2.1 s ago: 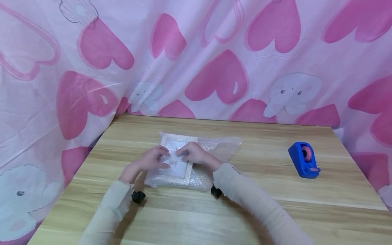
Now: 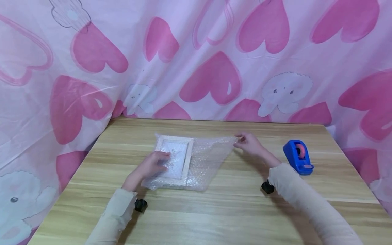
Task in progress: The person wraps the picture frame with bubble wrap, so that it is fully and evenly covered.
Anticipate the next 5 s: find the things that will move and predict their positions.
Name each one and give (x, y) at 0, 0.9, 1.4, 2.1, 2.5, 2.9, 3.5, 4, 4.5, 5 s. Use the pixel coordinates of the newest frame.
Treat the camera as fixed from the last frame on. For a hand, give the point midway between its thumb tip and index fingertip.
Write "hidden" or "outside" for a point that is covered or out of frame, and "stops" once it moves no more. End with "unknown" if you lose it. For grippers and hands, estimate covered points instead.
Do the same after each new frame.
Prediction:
clear bubble wrap sheet: (185, 162) (184, 161) (184, 161) (184, 161) (176, 160) (173, 160) stops
right hand: (235, 140) (231, 141) (225, 148) (217, 153) (201, 145) (190, 145) (182, 149) (178, 155) (177, 160) (177, 162)

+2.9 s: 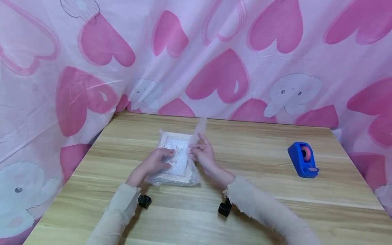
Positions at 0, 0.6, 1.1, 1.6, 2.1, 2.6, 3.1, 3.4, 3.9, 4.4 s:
right hand: (195, 143) (186, 147) (182, 153) (181, 157) (181, 159) (180, 160) (181, 160) (181, 160) (181, 158) (182, 144)

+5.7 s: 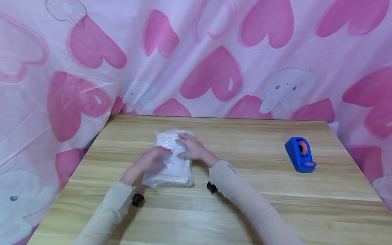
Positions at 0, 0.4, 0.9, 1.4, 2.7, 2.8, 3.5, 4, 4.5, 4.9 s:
right hand: (176, 148) (177, 154) (176, 158) (176, 159) (194, 151) (205, 150) (309, 157) (315, 161) (315, 163) (315, 165)

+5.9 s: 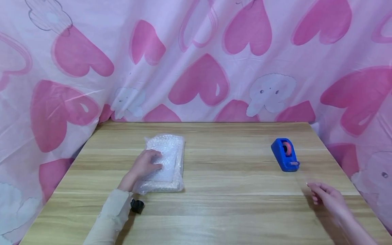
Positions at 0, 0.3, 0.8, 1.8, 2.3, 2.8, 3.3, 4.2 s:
strip of clear tape: (301, 174) (297, 178) (298, 180) (294, 165) (294, 166) (293, 166) (291, 170) (233, 151)
right hand: (310, 187) (301, 192) (304, 194) (299, 166) (298, 166) (298, 165) (296, 169) (235, 147)

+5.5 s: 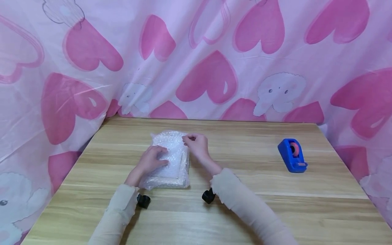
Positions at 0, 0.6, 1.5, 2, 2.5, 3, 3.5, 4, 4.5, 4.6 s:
strip of clear tape: (183, 142) (172, 149) (166, 150) (167, 147) (166, 146) (163, 148) (159, 150) (161, 150) stops
left hand: (167, 158) (167, 157) (167, 157) (167, 157) (167, 157) (167, 156) (164, 156) (160, 150) stops
right hand: (183, 138) (172, 147) (167, 149) (168, 147) (166, 146) (163, 149) (162, 151) stops

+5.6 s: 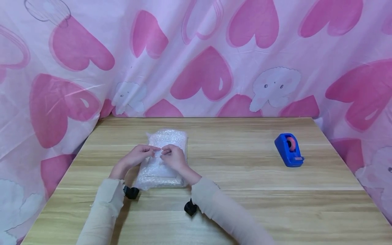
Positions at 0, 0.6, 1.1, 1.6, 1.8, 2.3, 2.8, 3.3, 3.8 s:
right hand: (162, 153) (168, 153) (167, 155) (165, 158) (164, 158) (164, 159) (164, 159) (166, 159) (173, 158)

